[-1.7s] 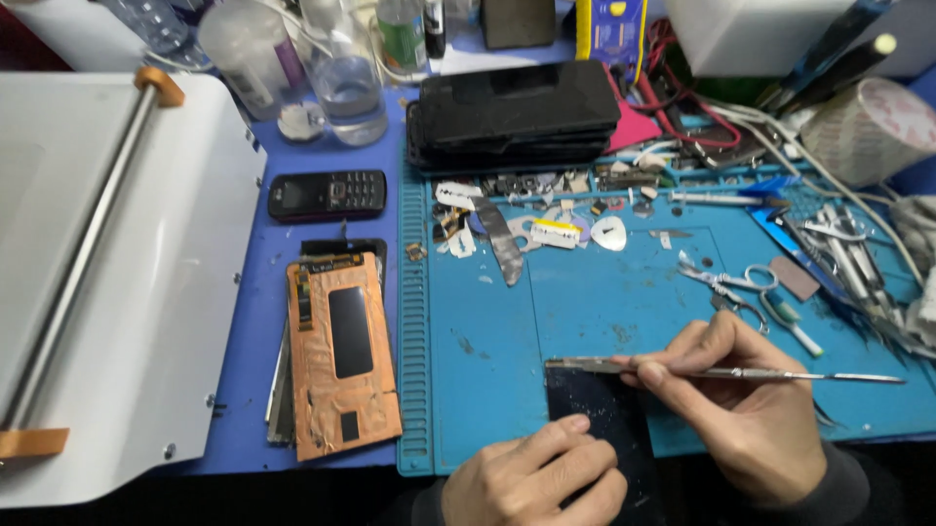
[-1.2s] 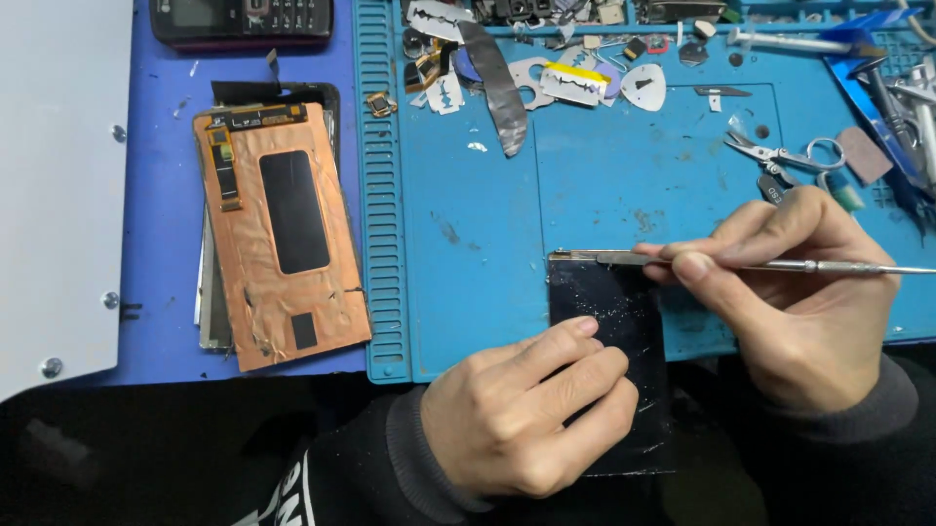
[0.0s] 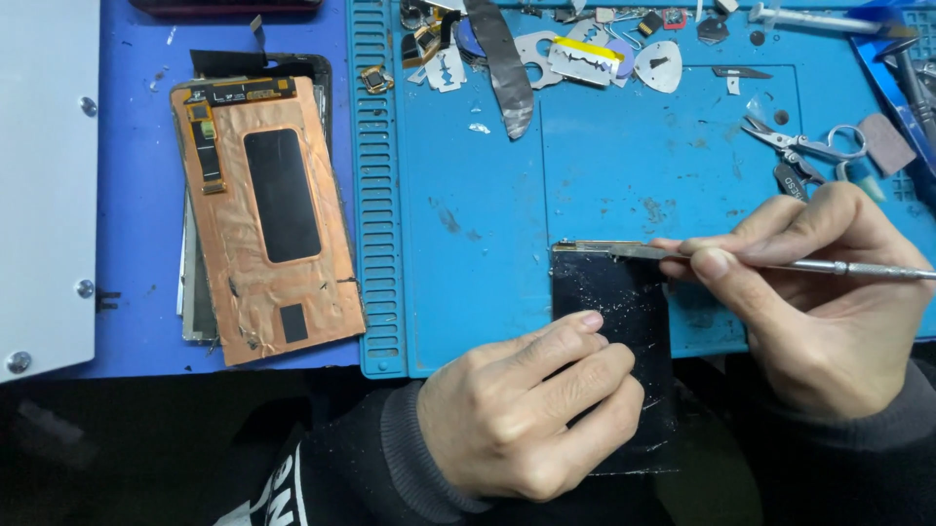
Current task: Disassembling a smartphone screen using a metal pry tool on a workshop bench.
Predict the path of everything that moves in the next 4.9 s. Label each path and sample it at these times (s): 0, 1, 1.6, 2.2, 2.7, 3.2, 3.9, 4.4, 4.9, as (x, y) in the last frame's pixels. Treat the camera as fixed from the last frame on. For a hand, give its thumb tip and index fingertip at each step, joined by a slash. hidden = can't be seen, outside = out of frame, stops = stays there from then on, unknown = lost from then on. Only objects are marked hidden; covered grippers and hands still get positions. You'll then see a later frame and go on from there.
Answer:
long metal pry tool: (760, 262) (765, 263) (785, 275) (791, 275) (793, 278) (780, 277) (818, 299) (812, 299) (815, 292)
left hand: (627, 376)/(623, 388) (630, 383)/(631, 388) (604, 368)/(617, 377) (635, 382)/(612, 388) (631, 380)/(614, 401) (627, 404)/(619, 424) (639, 442)/(641, 447) (645, 457)/(653, 463) (641, 451)/(647, 461)
right hand: (704, 263)/(768, 260) (701, 264)/(766, 261) (700, 279)/(753, 284) (704, 281)/(761, 284) (698, 282)/(759, 287) (689, 280)/(739, 287) (709, 299)/(771, 302) (701, 301)/(759, 305) (704, 292)/(760, 295)

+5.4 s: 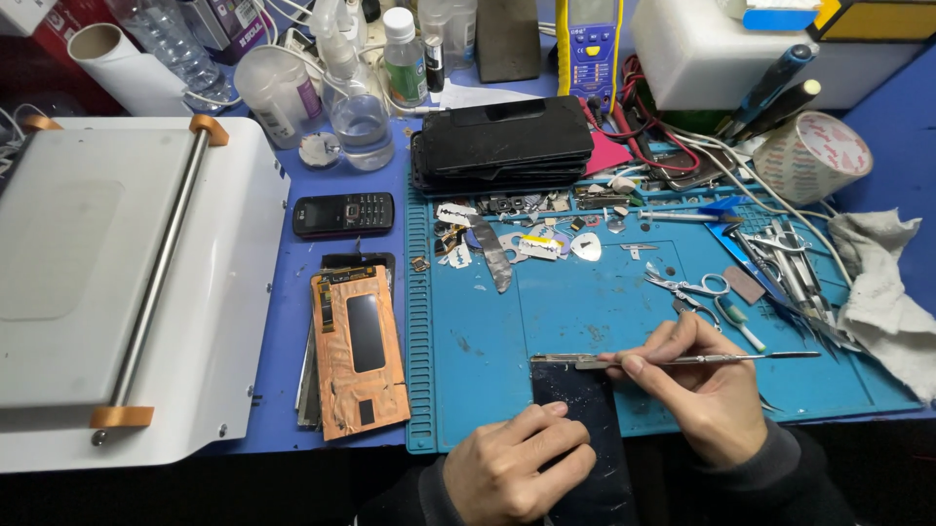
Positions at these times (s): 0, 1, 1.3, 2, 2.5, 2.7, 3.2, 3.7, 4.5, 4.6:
long metal pry tool: (693, 359) (692, 336) (698, 325) (700, 330) (711, 333) (697, 336) (673, 348) stops
left hand: (576, 450)/(582, 454) (580, 450)/(581, 455) (582, 452)/(581, 458) (581, 453)/(582, 458) (577, 447)/(583, 444) (573, 435)/(577, 437) stops
right hand: (631, 368)/(664, 366) (639, 354)/(653, 330) (646, 343)/(661, 326) (635, 354)/(661, 336) (628, 357)/(652, 349) (629, 349)/(664, 343) (614, 355)/(652, 350) stops

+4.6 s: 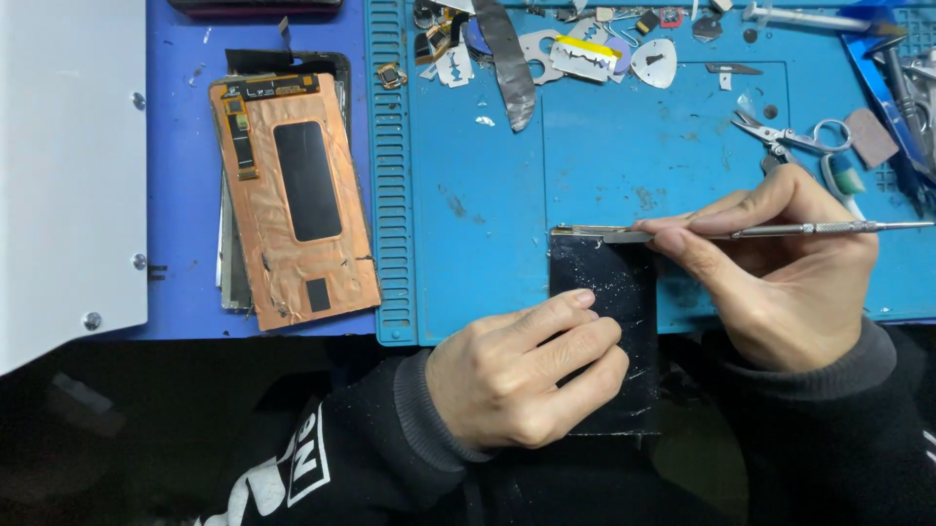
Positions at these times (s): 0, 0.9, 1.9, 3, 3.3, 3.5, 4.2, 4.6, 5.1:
long metal pry tool: (769, 231) (804, 236) (792, 246) (776, 245) (785, 246) (785, 244) (804, 244) (788, 232) (768, 232)
left hand: (609, 349)/(611, 353) (620, 373)/(628, 364) (616, 377)/(614, 391) (612, 366)/(613, 382) (612, 367)/(614, 384) (609, 368)/(616, 384) (619, 375)/(627, 384) (614, 351)/(619, 362) (608, 347)/(611, 355)
right hand: (664, 241)/(725, 234) (674, 248)/(730, 253) (666, 258)/(706, 258) (654, 257)/(691, 260) (661, 257)/(704, 256) (661, 256)/(706, 257) (678, 254)/(727, 260) (666, 239)/(734, 236) (662, 239)/(727, 233)

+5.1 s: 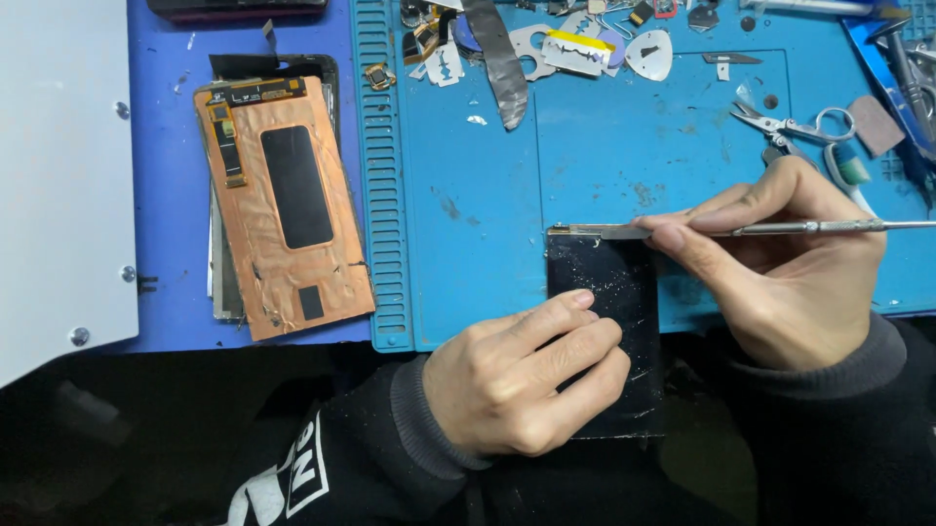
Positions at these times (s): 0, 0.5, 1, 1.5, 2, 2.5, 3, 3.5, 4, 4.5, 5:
long metal pry tool: (769, 228) (767, 231) (775, 229) (781, 229) (789, 239) (786, 246) (789, 244) (786, 244) (793, 242) (795, 244) (787, 243)
left hand: (608, 350)/(611, 357) (608, 355)/(610, 359) (606, 351)/(609, 359) (610, 358)/(613, 365) (617, 379)/(622, 387) (619, 385)/(616, 397) (613, 380)/(617, 395) (611, 376)/(616, 389) stops
right hand: (661, 238)/(727, 230) (663, 243)/(726, 230) (668, 240)/(731, 227) (668, 240)/(731, 234) (661, 256)/(708, 257) (657, 263)/(700, 261) (663, 261)/(707, 261) (660, 260)/(700, 262) (665, 257)/(709, 258) (664, 257)/(709, 258) (658, 257)/(697, 256)

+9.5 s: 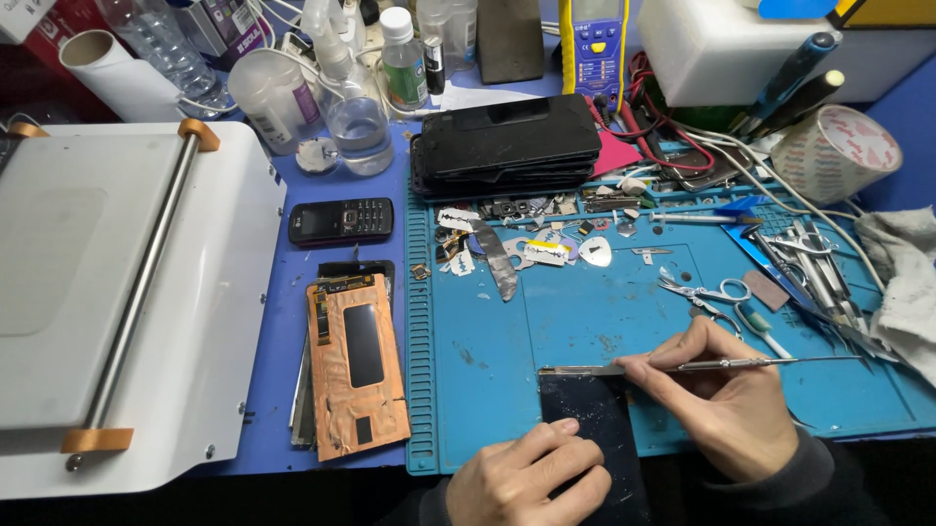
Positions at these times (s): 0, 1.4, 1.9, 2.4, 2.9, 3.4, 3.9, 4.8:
long metal pry tool: (720, 364) (722, 367) (723, 366) (705, 357) (697, 358) stops
left hand: (590, 468)/(592, 480) (592, 474)/(595, 486) (593, 470)/(598, 469) (586, 452)/(588, 457) stops
right hand: (632, 378)/(662, 378) (633, 384)/(665, 381) (636, 380)/(671, 379) (629, 368)/(668, 360) (634, 370)/(671, 357) (630, 372)/(668, 362) stops

